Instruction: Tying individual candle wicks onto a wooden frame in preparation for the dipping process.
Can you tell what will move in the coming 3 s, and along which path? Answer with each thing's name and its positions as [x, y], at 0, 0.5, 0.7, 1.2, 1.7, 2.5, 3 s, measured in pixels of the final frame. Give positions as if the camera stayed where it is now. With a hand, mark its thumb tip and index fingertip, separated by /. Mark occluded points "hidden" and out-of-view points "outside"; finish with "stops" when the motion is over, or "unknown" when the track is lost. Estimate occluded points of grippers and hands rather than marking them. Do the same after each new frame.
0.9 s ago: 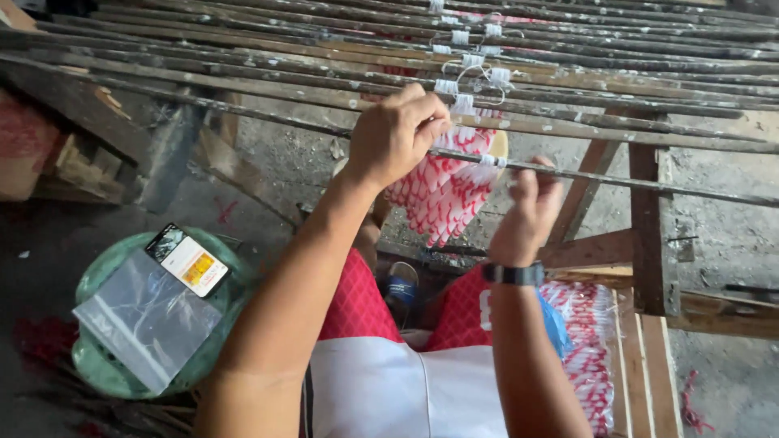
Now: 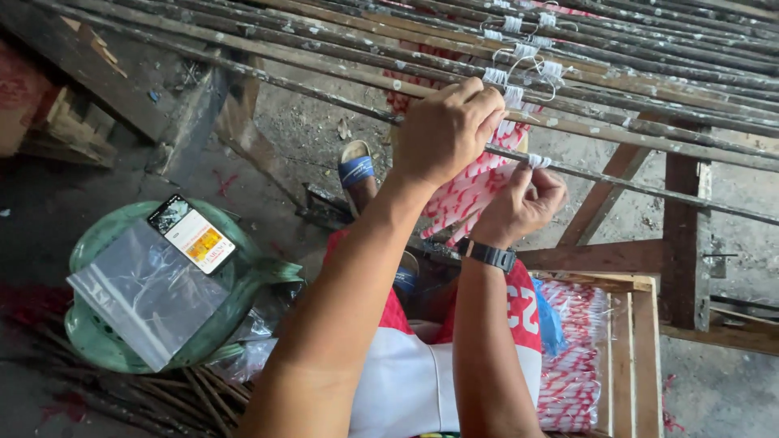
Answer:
bunch of red-and-white striped candles: [470, 195] [469, 200] [470, 208] [484, 208] [488, 211] [480, 201] [463, 201]
left hand: [502, 105]/[490, 108] [491, 92]/[478, 107] [492, 96]/[481, 105] [483, 178]/[480, 181] [486, 179]/[484, 184] [500, 130]/[493, 136] [495, 109]/[487, 116]
right hand: [530, 165]/[528, 178] [532, 171]/[533, 176] [537, 171]/[535, 174] [538, 176]/[544, 182] [537, 176]/[543, 180] [558, 156]/[571, 159] [540, 162]/[543, 170]

